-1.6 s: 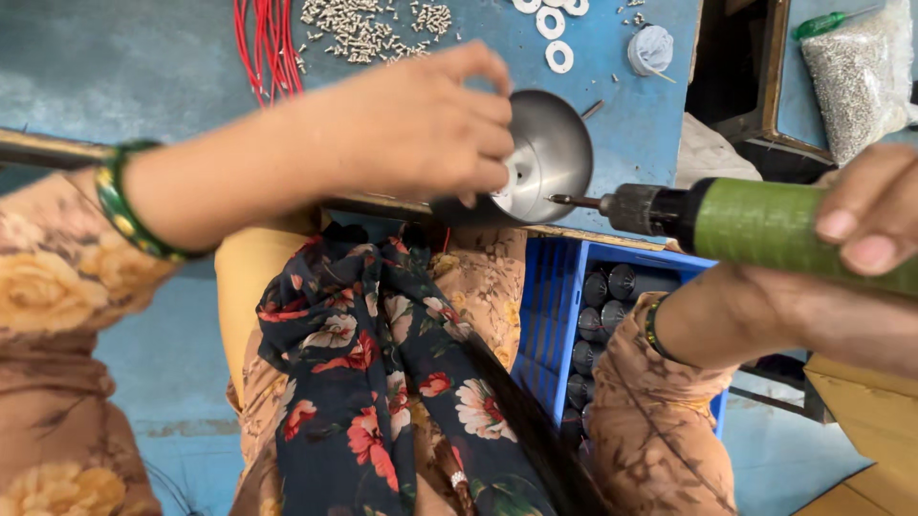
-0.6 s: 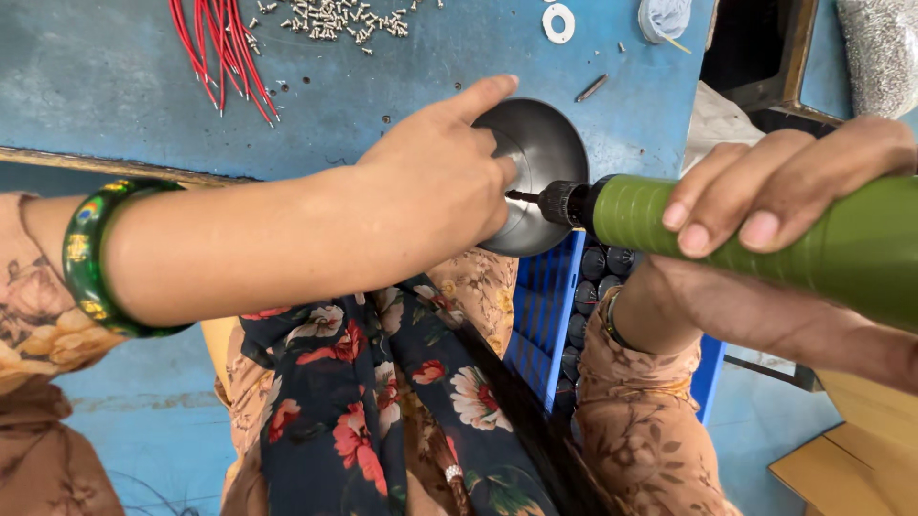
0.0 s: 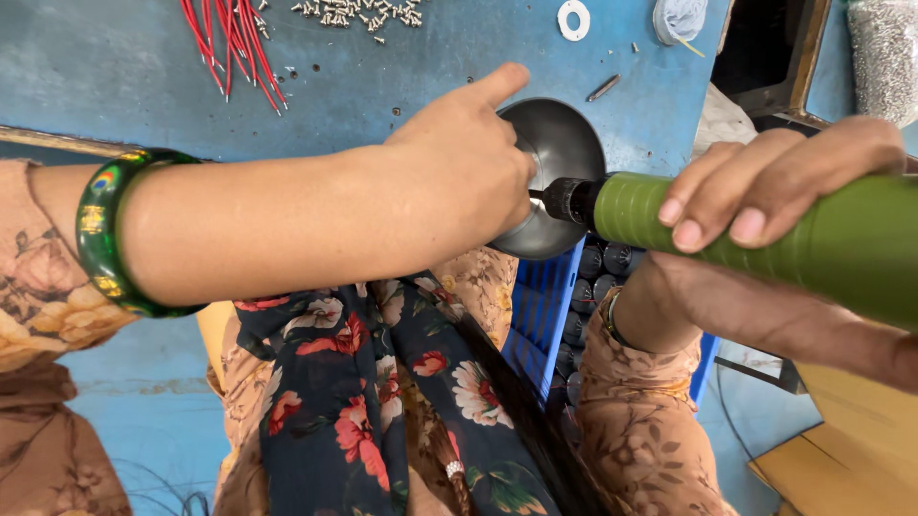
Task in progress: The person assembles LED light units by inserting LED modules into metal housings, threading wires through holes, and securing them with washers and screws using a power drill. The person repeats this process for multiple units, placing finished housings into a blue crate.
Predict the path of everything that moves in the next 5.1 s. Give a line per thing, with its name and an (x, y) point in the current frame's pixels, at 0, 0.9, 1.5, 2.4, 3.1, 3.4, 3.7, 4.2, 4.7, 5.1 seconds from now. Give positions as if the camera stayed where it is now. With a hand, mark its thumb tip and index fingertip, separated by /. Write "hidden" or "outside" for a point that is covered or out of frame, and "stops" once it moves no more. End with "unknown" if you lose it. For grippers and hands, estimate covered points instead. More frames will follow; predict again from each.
green electric screwdriver: (746, 232) hidden hidden hidden hidden (815, 502) outside outside hidden hidden
black cylindrical metal housing: (534, 178) (538, 160) (508, 182) (499, 180) (493, 178) (484, 169) (480, 165) (477, 168) (462, 187) (370, 51)
left hand: (449, 213)/(463, 217) (455, 207)/(471, 201) (451, 259)/(472, 166) (484, 267)/(497, 76) (469, 272)/(438, 118) (449, 252)/(414, 130) (446, 250)/(413, 126) (444, 254)/(407, 127) (430, 271)/(394, 139) (403, 168)/(322, 4)
right hand: outside/(801, 228) outside outside/(864, 87) outside outside/(810, 63) outside (855, 203)/outside (695, 133)/(765, 96) (683, 163)/(744, 127) (556, 136)/(578, 112)

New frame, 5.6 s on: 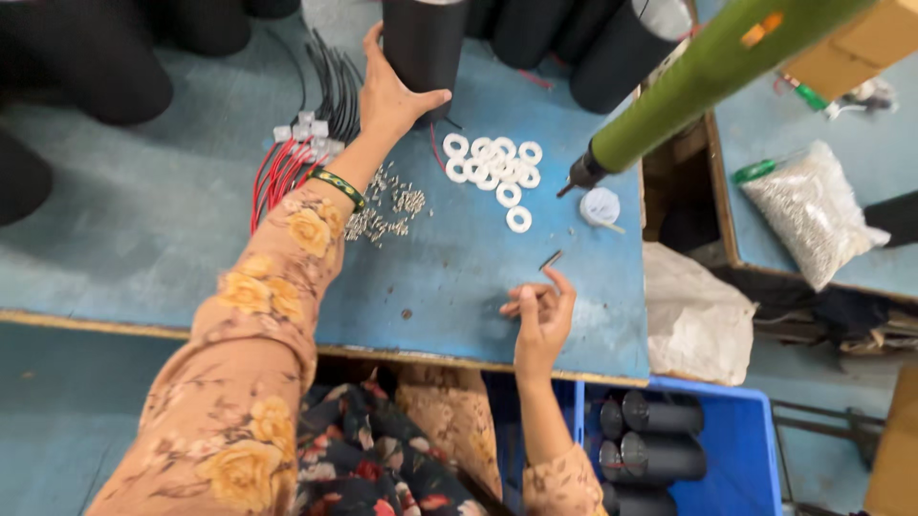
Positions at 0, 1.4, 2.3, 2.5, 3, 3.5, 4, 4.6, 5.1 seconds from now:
black cylindrical metal housing: (425, 43) (403, 68) hidden hidden hidden hidden hidden hidden hidden
black cylindrical metal housing: (97, 60) hidden (451, 334) (446, 332) (440, 333) (425, 344) stops
LED module with red and black wires: hidden hidden hidden hidden hidden (102, 164) (439, 230) (485, 233) (495, 230)
thin paste applicator stick: (611, 225) (611, 225) (611, 225) (611, 225) (611, 225) (611, 225) (611, 225) (586, 257) (583, 253)
right hand: (527, 290)/(544, 269) (507, 301)/(517, 285) (437, 357)/(477, 312) (425, 356)/(464, 313) (414, 360)/(455, 314) (490, 374)/(507, 310) (593, 251)/(613, 239) (592, 250)/(596, 249) (588, 250)/(588, 249)

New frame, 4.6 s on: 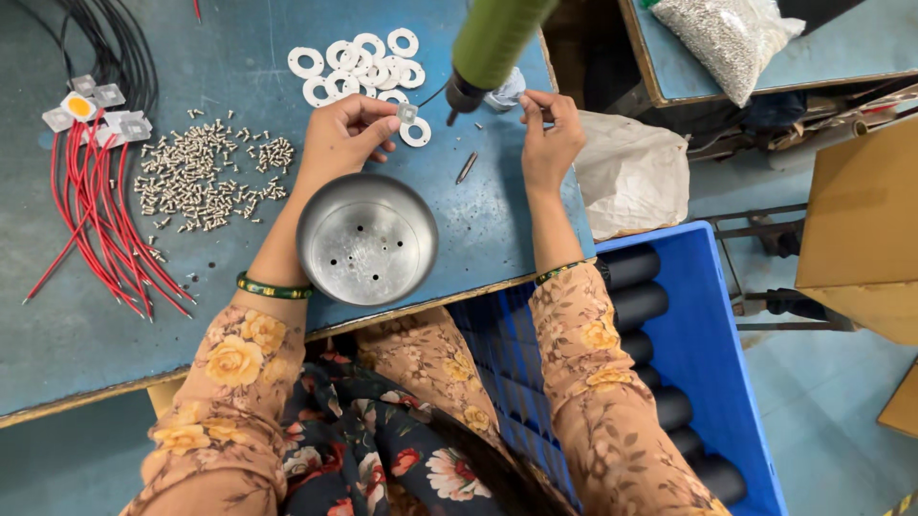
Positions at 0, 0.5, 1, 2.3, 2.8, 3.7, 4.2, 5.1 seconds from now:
LED module with red and black wires: (406, 112) (416, 105) (435, 103) (424, 87) (457, 91) (462, 90) (461, 93) (457, 73)
thin paste applicator stick: (519, 99) (514, 97) (518, 92) hidden (470, 92) (456, 95) (455, 94) (547, 68)
left hand: (394, 122)/(396, 114) (406, 111)/(410, 104) (425, 104)/(428, 98) (410, 95)/(415, 83) (442, 99)/(444, 69) (447, 98)/(438, 48) (446, 99)/(435, 55) (441, 80)/(426, 37)
right hand: (524, 93)/(528, 92) (520, 96)/(521, 96) (559, 87)/(554, 78) (520, 104)/(522, 97) (505, 110)/(506, 102) (490, 111)/(490, 101) (489, 113)/(489, 105) (578, 82)/(582, 74)

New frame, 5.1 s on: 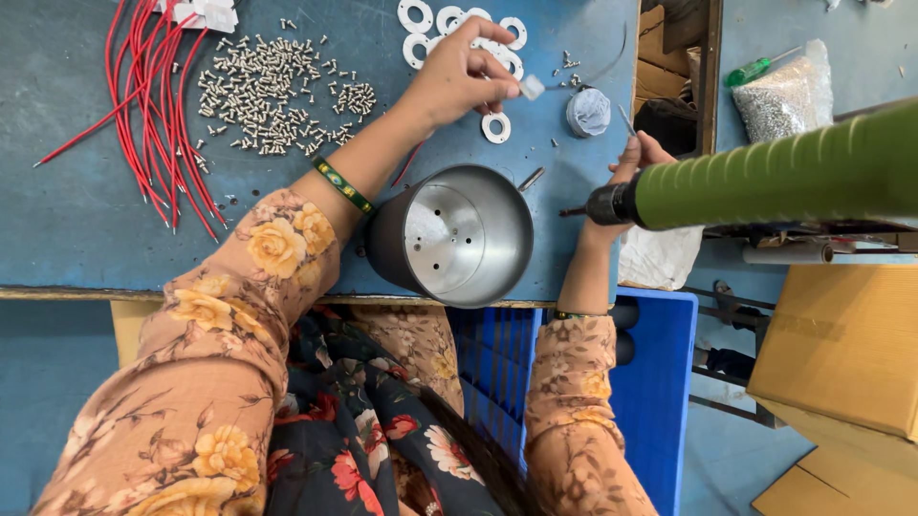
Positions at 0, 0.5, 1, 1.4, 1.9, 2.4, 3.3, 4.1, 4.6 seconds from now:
LED module with red and black wires: (531, 87) (524, 37) (463, 149) (356, 344) (415, 334) (447, 226) (429, 255) (490, 250) (498, 261)
left hand: (513, 89)/(512, 39) (509, 43)/(505, 26) (153, 0)/outside (317, 331)/(311, 383) (377, 337)/(363, 321) (408, 250)/(414, 242) (351, 290)/(370, 275) (351, 297)/(336, 284) (389, 260)/(379, 251)
right hand: (636, 138)/(642, 131) (598, 140)/(603, 139) (610, 142)/(633, 130) (751, 351)/(738, 297) (469, 374)/(463, 359) (514, 237)/(492, 221) (485, 262)/(496, 246) (538, 222)/(555, 225) (520, 217)/(528, 221)

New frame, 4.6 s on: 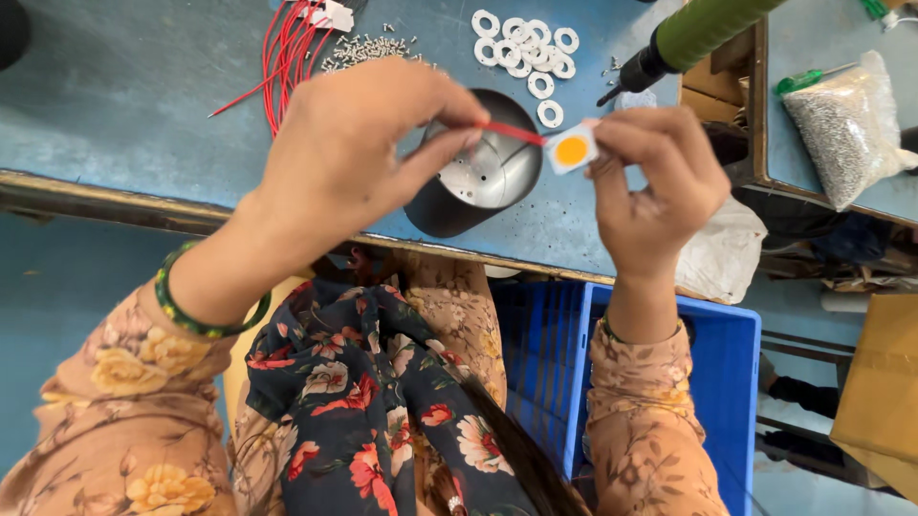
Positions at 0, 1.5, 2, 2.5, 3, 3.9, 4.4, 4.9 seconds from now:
LED module with red and black wires: (571, 149) (555, 181) (557, 181) (564, 152) (562, 144) (518, 145) stops
left hand: (478, 133)/(472, 115) (472, 146)/(467, 124) (472, 146)/(461, 128) (470, 145)/(472, 123) (478, 142)/(470, 136) (477, 147)/(464, 136) stops
right hand: (590, 125)/(598, 123) (568, 152)/(588, 148) (568, 156)/(589, 151) (561, 161)/(591, 138) (576, 146)/(589, 149) (700, 433)/(659, 473) (558, 434)/(578, 470) (579, 394)/(575, 451)

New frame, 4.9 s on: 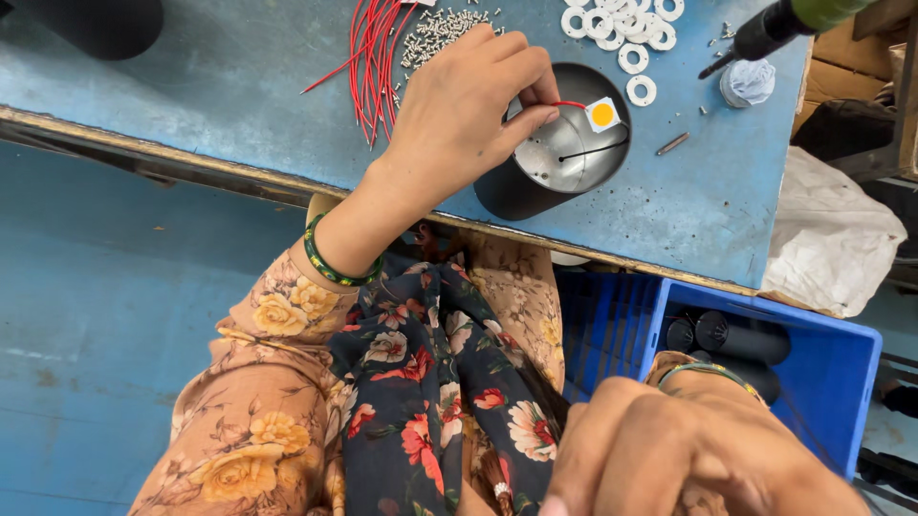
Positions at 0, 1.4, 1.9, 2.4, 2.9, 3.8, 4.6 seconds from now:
black cylindrical metal housing: (555, 142) (549, 150) (536, 168) stops
LED module with red and black wires: (602, 115) (590, 123) (575, 161) (570, 166) (568, 161) (588, 149) (584, 152)
left hand: (552, 115)/(536, 101) (544, 123)/(530, 107) (531, 153)/(523, 134) (502, 99)/(507, 74) (401, 57)/(460, 18) (440, 92)/(434, 26) (394, 89)/(380, 50)
right hand: (654, 428)/(640, 491) (517, 211)/(621, 109) (525, 219)/(637, 139) (577, 180)/(588, 168) (576, 176)/(585, 162) (593, 162)/(605, 152) (593, 167)/(602, 157)

